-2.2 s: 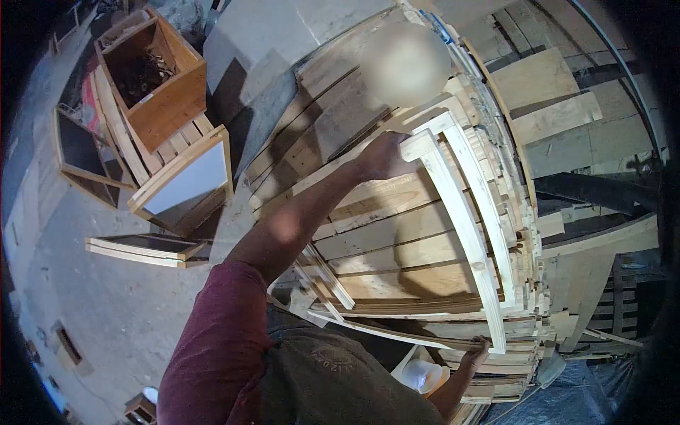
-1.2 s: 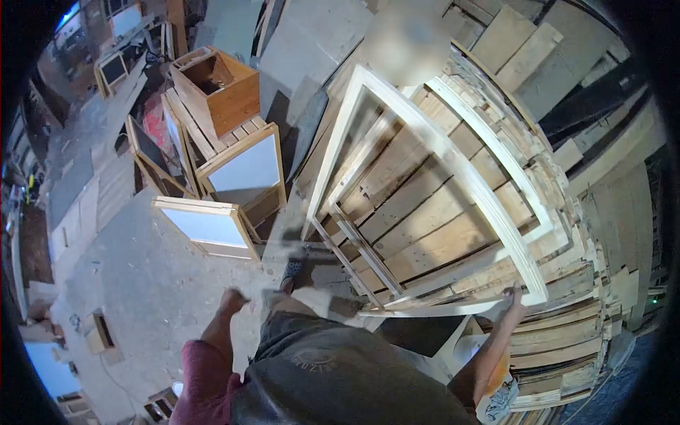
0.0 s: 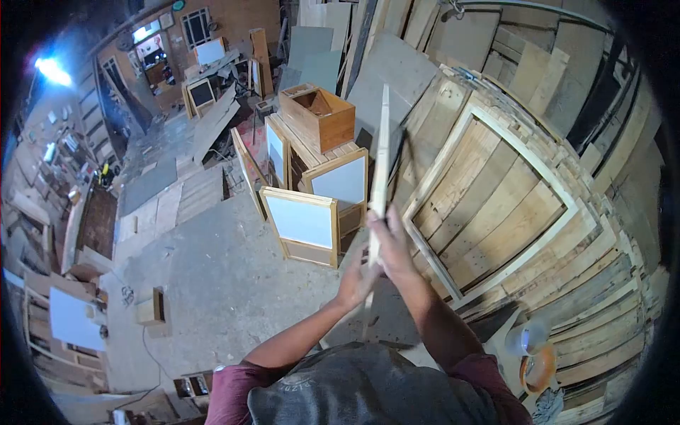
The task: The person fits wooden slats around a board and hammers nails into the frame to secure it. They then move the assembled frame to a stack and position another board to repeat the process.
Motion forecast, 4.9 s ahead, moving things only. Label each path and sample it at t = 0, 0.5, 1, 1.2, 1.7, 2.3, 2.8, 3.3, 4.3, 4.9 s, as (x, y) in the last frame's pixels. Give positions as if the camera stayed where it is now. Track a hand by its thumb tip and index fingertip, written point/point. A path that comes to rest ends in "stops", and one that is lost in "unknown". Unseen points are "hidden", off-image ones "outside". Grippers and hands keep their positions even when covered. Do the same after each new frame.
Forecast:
light wooden frame: (379, 181) (331, 138) (316, 306) (269, 323) (154, 337) (112, 268) (112, 219) (69, 123) (85, 129) (91, 135)
left hand: (381, 267)/(373, 246) (293, 230)/(305, 243) (63, 305)/(87, 290) unknown
right hand: (370, 216)/(371, 209) (378, 258)/(377, 251) (384, 202)/(393, 192) (327, 193)/(341, 176) (217, 207)/(223, 208) (175, 185)/(179, 187) (134, 151)/(138, 154) (136, 140)/(140, 142) (127, 129)/(130, 133) (129, 130)/(132, 133)

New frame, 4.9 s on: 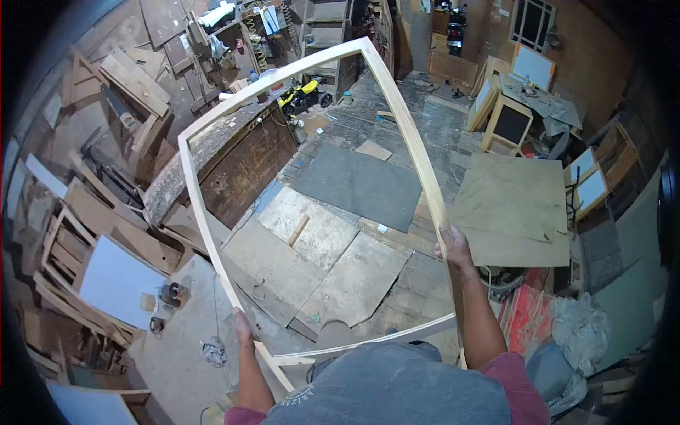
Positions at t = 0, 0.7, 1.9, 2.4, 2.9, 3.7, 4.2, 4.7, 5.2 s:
light wooden frame: (276, 78) (269, 199) (164, 117) (161, 116) (164, 116) (125, 106) (148, 105) (168, 102) (167, 105)
left hand: (235, 309)/(247, 313) (201, 220)/(202, 224) (111, 126)/(104, 131) (143, 125)/(147, 128) (146, 121)/(149, 125) (141, 146)/(144, 147) (139, 155)/(142, 156) stops
right hand: (441, 225)/(438, 234) (318, 134)/(323, 137) (187, 93)/(190, 94) (173, 90)/(175, 90) (174, 97)/(175, 98) (192, 129)/(193, 130) (201, 139)/(202, 142) (209, 135)/(210, 139) (231, 118)/(233, 114)

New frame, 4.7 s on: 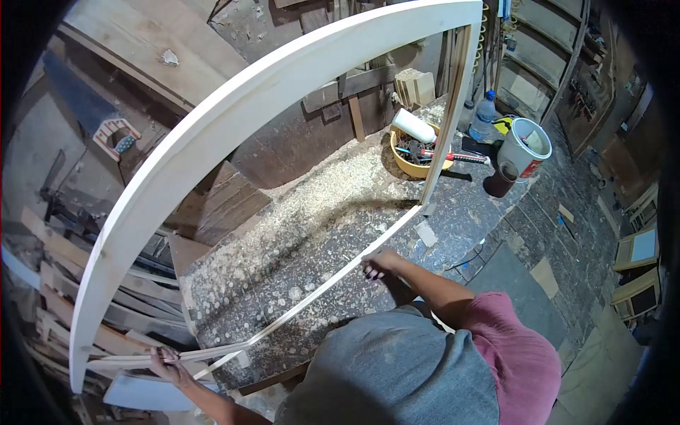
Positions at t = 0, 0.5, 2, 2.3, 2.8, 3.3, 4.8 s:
light wooden frame: (239, 106) (233, 117) (242, 103) (226, 97) (211, 96) (201, 93) (234, 64)
red-handled hammer: (455, 156) (455, 156) (452, 156) (442, 158) (475, 188) (432, 218) (434, 216)
left hand: (151, 349)/(159, 354) (150, 345)/(155, 348) (143, 344)/(145, 343) (119, 346)/(120, 346) (122, 352)/(124, 354) (125, 351)/(131, 356) (431, 67)/(455, 102)
right hand: (365, 256)/(366, 264) (430, 217)/(437, 205) (458, 169)/(463, 161) (462, 159)/(460, 153) (475, 194)/(476, 197) (450, 224)/(457, 225) (448, 225)/(455, 227)

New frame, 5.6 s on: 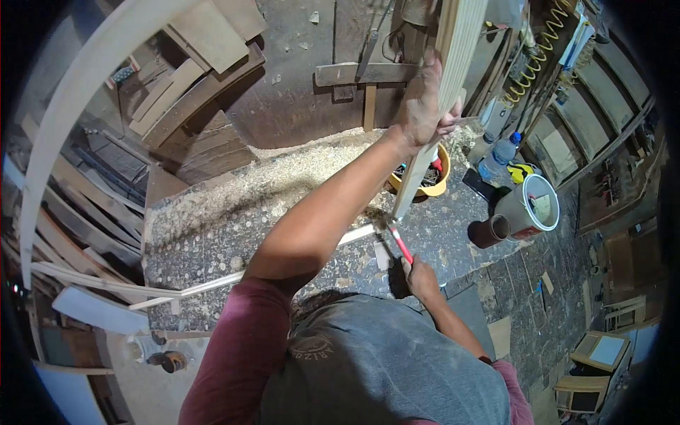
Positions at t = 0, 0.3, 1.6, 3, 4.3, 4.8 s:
light wooden frame: (117, 37) (117, 45) (116, 85) (44, 223) (45, 212) (46, 206)
red-handled hammer: (401, 243) (401, 246) (372, 219) (187, 272) (175, 274) (194, 264)
small wooden block: (381, 225) (381, 225) (423, 111) hidden hidden (106, 308)
left hand: (425, 57)/(460, 109) (424, 52)/(457, 105) (413, 143)/(393, 110) (77, 281)/(87, 281) (83, 285)/(97, 281) (84, 282)/(97, 279)
right hand: (411, 259)/(416, 262) (406, 263)/(416, 265) (383, 228)/(379, 216) (189, 289)/(196, 284) (177, 284)/(176, 272) (193, 284)/(195, 277)

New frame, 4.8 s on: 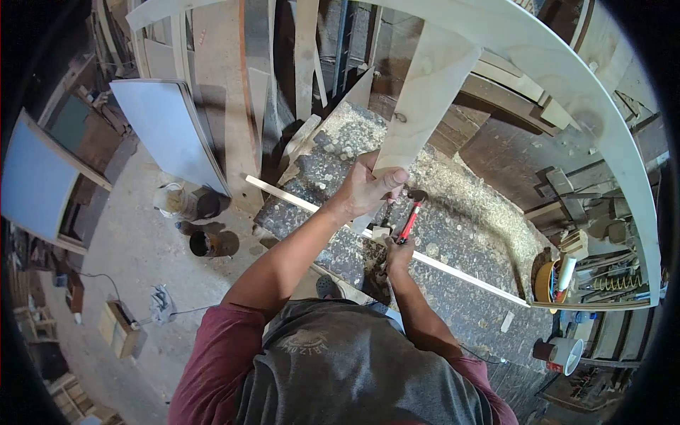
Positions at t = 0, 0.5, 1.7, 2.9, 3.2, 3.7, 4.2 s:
light wooden frame: (489, 27) (491, 30) (530, 40) (561, 50) (544, 48) (596, 57) hidden
red-handled hammer: (409, 223) (382, 223) (390, 256) (395, 252) (388, 250) (385, 247) (387, 272)
left hand: (405, 175)/(402, 182) (405, 178)/(402, 183) (412, 158)/(408, 180) (411, 151)/(408, 176) (404, 145)/(399, 172) (410, 130)/(409, 161) (414, 98)/(410, 133)
right hand: (385, 237)/(395, 233) (373, 237)/(378, 233) (391, 270)/(398, 272) (393, 266)/(398, 268) (390, 265)/(395, 269) (386, 263)/(393, 267) (390, 284)/(399, 284)

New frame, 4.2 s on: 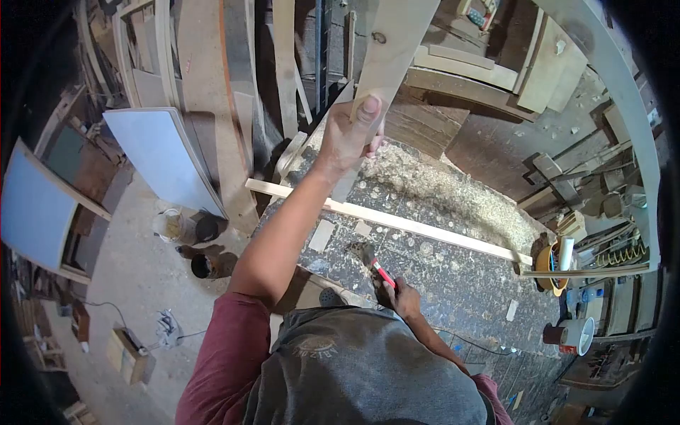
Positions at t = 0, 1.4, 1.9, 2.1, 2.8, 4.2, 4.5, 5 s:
light wooden frame: (584, 32) (171, 54) outside outside outside (350, 228) (371, 257) (409, 258)
red-handled hammer: (382, 273) (402, 290) stops
long wooden slat: (393, 221) (402, 226) (415, 240) stops
left hand: (370, 99)/(377, 132) (183, 103)/(264, 122) (231, 127)/(294, 149) (274, 137)/(325, 163) (444, 200)/(463, 211) (112, 224)/(115, 212) (141, 175)/(137, 170) (271, 164)/(263, 162)
right hand: (386, 284)/(397, 284) (411, 232)/(407, 223) (395, 184)/(402, 162) (485, 68)/(479, 29) unknown

